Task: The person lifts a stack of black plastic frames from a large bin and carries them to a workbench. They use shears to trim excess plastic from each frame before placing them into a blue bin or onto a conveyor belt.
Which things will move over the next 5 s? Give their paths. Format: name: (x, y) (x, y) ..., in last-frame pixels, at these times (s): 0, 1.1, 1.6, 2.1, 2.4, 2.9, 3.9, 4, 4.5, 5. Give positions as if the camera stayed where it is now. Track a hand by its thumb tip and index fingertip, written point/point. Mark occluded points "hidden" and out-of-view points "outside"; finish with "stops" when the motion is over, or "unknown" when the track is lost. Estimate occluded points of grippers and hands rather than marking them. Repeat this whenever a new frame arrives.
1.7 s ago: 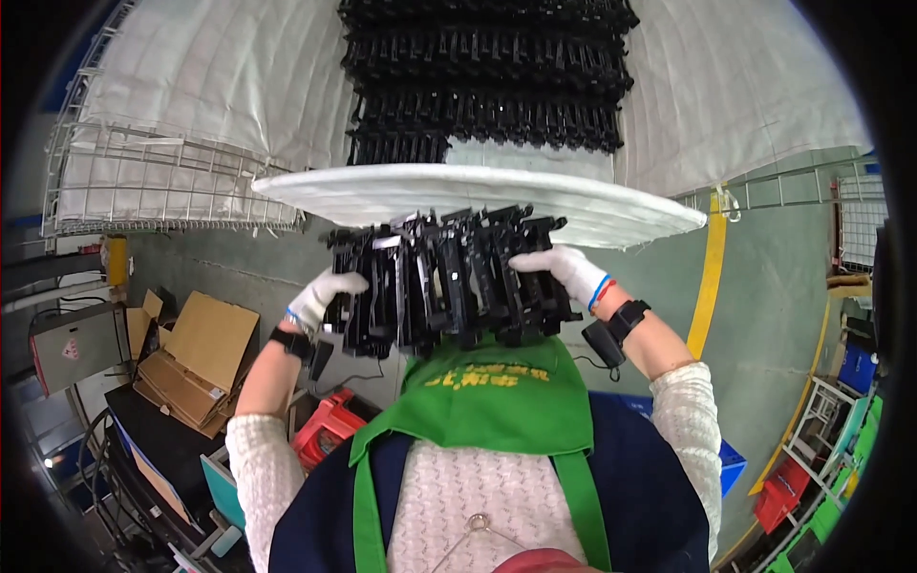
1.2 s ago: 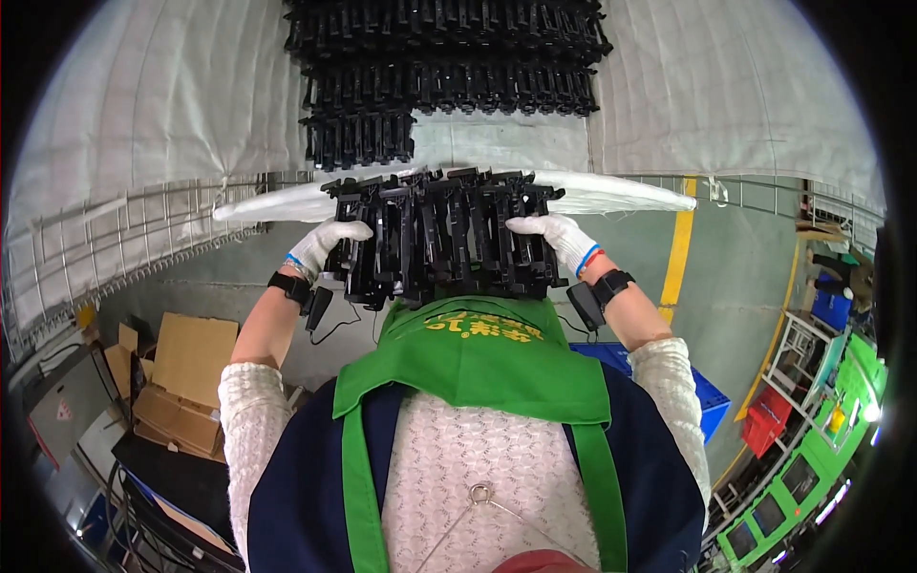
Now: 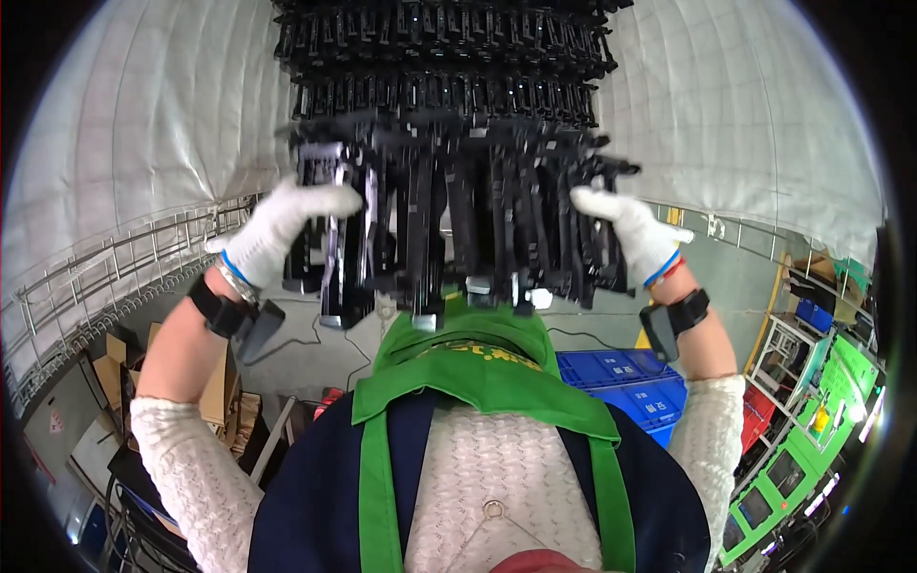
stack of black plastic frames: (458, 222) (484, 137) (474, 143) (472, 147) (470, 142) (467, 148) (464, 144) stops
left hand: (351, 203)/(359, 194) (437, 140)/(438, 139) (432, 140)/(431, 139) (425, 146)/(425, 144) (426, 144)/(426, 143) (422, 152)/(419, 150) (423, 143)/(420, 143) (420, 142)/(418, 143) (421, 141)/(417, 141) (427, 143)/(409, 148)
right hand: (577, 194)/(562, 199) (528, 143)/(529, 145) (521, 150)/(515, 152) (515, 150)/(510, 151) (507, 143)/(508, 141) (504, 152)/(507, 151) (502, 141)/(511, 144) (501, 143)/(511, 143) (498, 138)/(505, 136) (509, 134)/(514, 134)

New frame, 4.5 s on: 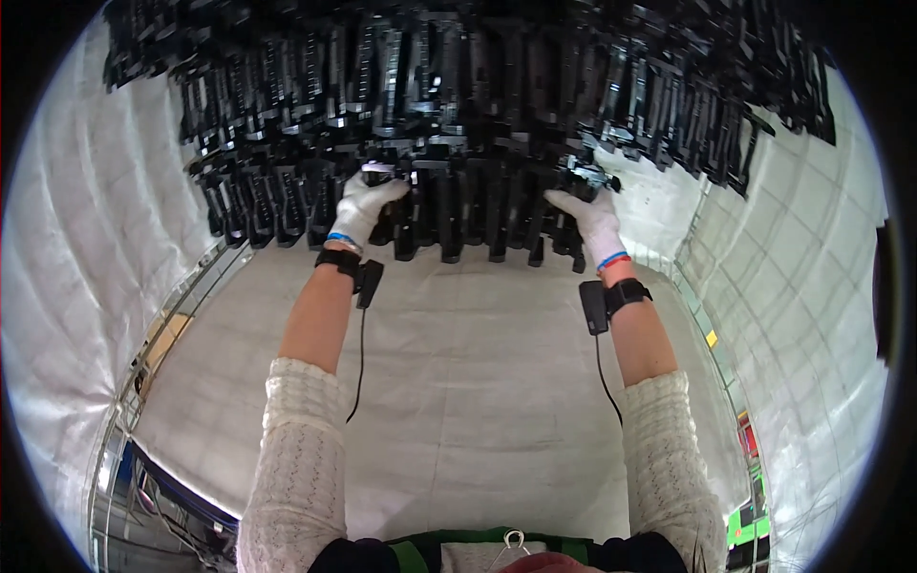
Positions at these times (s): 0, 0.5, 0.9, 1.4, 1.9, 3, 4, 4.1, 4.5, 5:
stack of black plastic frames: (484, 205) (472, 204) (449, 204) (450, 204) (487, 208) (502, 207) (447, 250) stops
left hand: (403, 184)/(399, 175) (415, 186)/(386, 182) (354, 210)/(309, 181) (363, 185)/(318, 182) (350, 222)/(314, 195) (383, 255)/(373, 204) (184, 395)/(165, 346) (162, 527)/(137, 483) unknown
right hand: (548, 195)/(560, 181) (569, 185)/(577, 176) (563, 181)/(567, 174) (560, 179)/(567, 177) (564, 189)/(568, 188) (566, 206)/(584, 190) (626, 260)/(639, 234) (645, 283)/(649, 242) (654, 308)/(668, 262) outside

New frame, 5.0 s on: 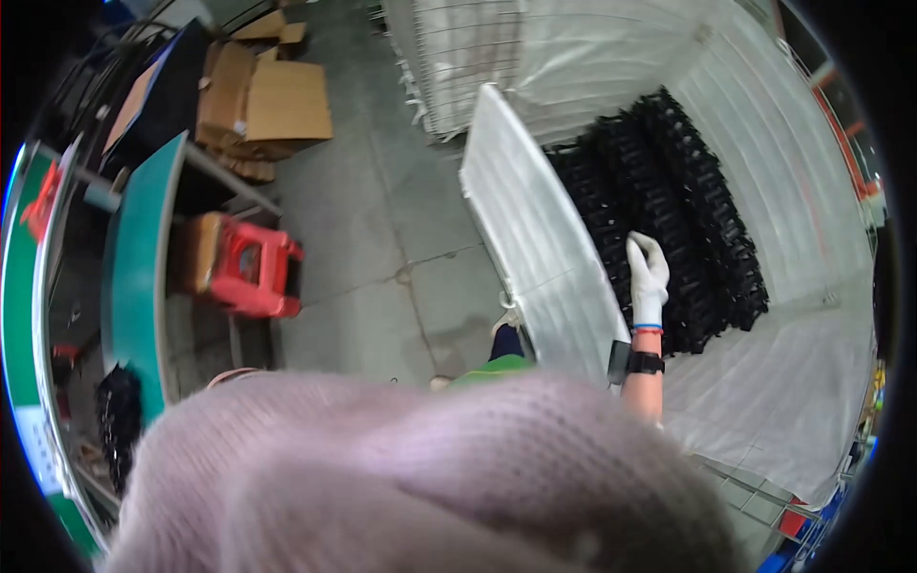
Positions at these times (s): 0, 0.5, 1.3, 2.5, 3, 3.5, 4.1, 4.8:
black plastic frame: hidden hidden (68, 479) (191, 518) (148, 490) (118, 369) (113, 394) (113, 394)
black plastic frame: hidden hidden (67, 469) (136, 543) (92, 469) (96, 358) (118, 371) (110, 380)
left hand: outside outside (102, 533)/(91, 509) (193, 542)/(194, 537) (147, 505)/(140, 495) (105, 366)/(105, 360) (168, 512)/(165, 519) outside
right hand: (633, 242)/(637, 233) (377, 253)/(375, 242) (192, 299)/(192, 298) (189, 505)/(180, 501) (147, 423)/(138, 415) (134, 338)/(127, 322) (144, 346)/(126, 334) (163, 383)/(144, 376)

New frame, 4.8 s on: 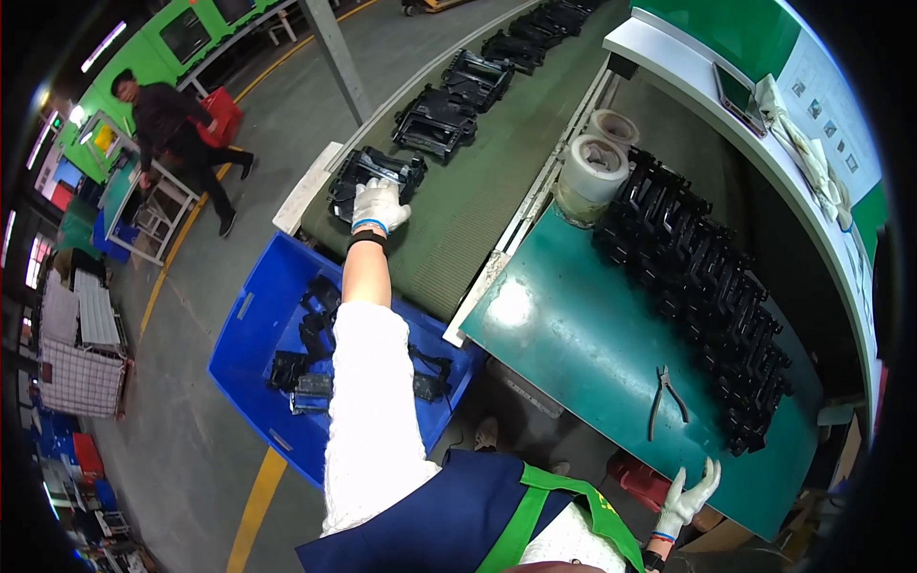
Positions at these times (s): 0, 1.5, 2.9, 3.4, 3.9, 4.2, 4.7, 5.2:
black plastic frame: (378, 179) (679, 397) (639, 399) (662, 423) (664, 421) (668, 411) (673, 385) (673, 388)
black plastic frame: (365, 192) (653, 417) (607, 324) stops
metal shears: (665, 397) (691, 408) (694, 427) (711, 423) (709, 429) (720, 424) (699, 448) (702, 433)
left hand: (407, 207)/(390, 188) (697, 396)/(670, 383) (635, 363)/(654, 347) (669, 391)/(693, 394) (671, 392)/(690, 398) (669, 386)/(691, 384) (653, 381)/(651, 375) (654, 386)/(652, 384)
right hand: (689, 473)/(715, 461) (667, 425)/(678, 413) (690, 443)/(703, 420) (715, 442)/(724, 418) (715, 444)/(722, 422) (715, 446)/(725, 422) (682, 455)/(714, 439) (677, 446)/(692, 431)

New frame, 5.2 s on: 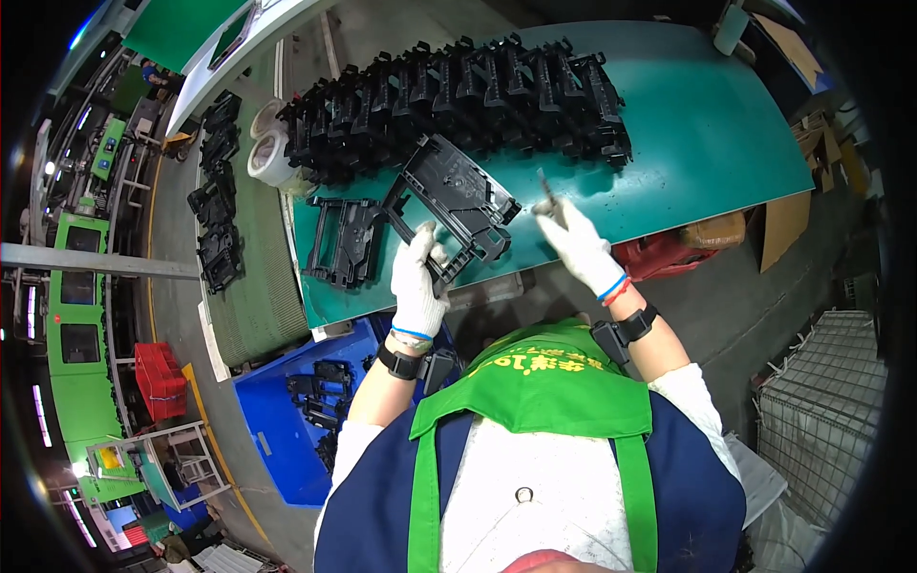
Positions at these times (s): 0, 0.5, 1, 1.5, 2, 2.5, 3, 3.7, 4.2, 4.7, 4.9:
black plastic frame: (451, 209) (471, 216) (524, 221) (648, 213) (693, 192) (678, 143) (636, 116) (626, 115) stops
black plastic frame: (342, 241) (342, 241) (356, 243) (605, 225) (674, 211) (648, 114) (617, 105) (617, 105) (610, 106) (616, 102) (608, 99)
metal shears: (550, 199) (468, 265) (564, 257) (673, 259) (713, 241) (699, 182) (675, 129) (633, 111) stops
left hand: (428, 229)/(437, 227) (437, 241)/(443, 243) (337, 253)/(323, 220) (561, 243)/(567, 175) (648, 225)/(639, 171) (653, 101)/(628, 72) (580, 74)/(560, 74) (587, 100)/(564, 96) (591, 104)/(561, 102) (625, 118)/(619, 109) (610, 116)/(611, 116)
right hand: (540, 234)/(542, 207) (495, 266)/(471, 250) (565, 272)/(553, 251) (668, 271)/(670, 249) (711, 251)/(713, 231) (678, 190)/(683, 170) (664, 150)/(653, 128) (634, 131)/(634, 105) stops

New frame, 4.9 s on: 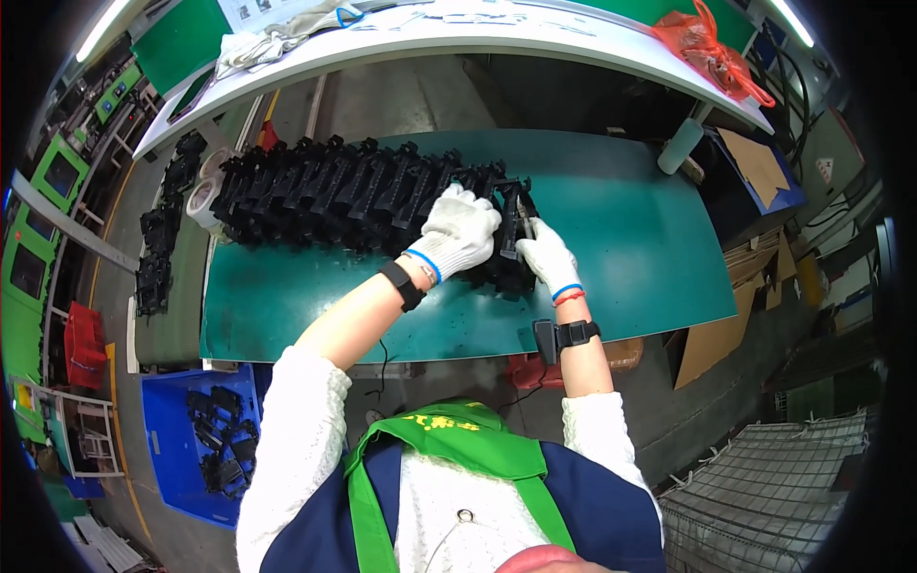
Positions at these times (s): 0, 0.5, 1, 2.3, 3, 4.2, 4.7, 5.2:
black plastic frame: (152, 281) (152, 281) (152, 281) (139, 301) (142, 292) (341, 303) stops
black plastic frame: (150, 292) (150, 292) (150, 292) (145, 318) (135, 321) (257, 307) (252, 311) (243, 311)
metal shears: (526, 222) (543, 238) (468, 334) (329, 359) (308, 356) (434, 302) (304, 312) (303, 309)
left hand: (477, 233)/(481, 232) (441, 238)/(453, 221) (275, 327)/(269, 310) (160, 318)/(156, 325) (152, 325)/(158, 316) (250, 308)/(247, 295) stops
right hand: (517, 241)/(528, 217) (530, 252)/(539, 230) (451, 350)/(452, 330) (323, 360)/(326, 357) (296, 358)/(306, 353) (414, 317)/(429, 299) (312, 326)/(313, 304) (314, 319)/(319, 300)

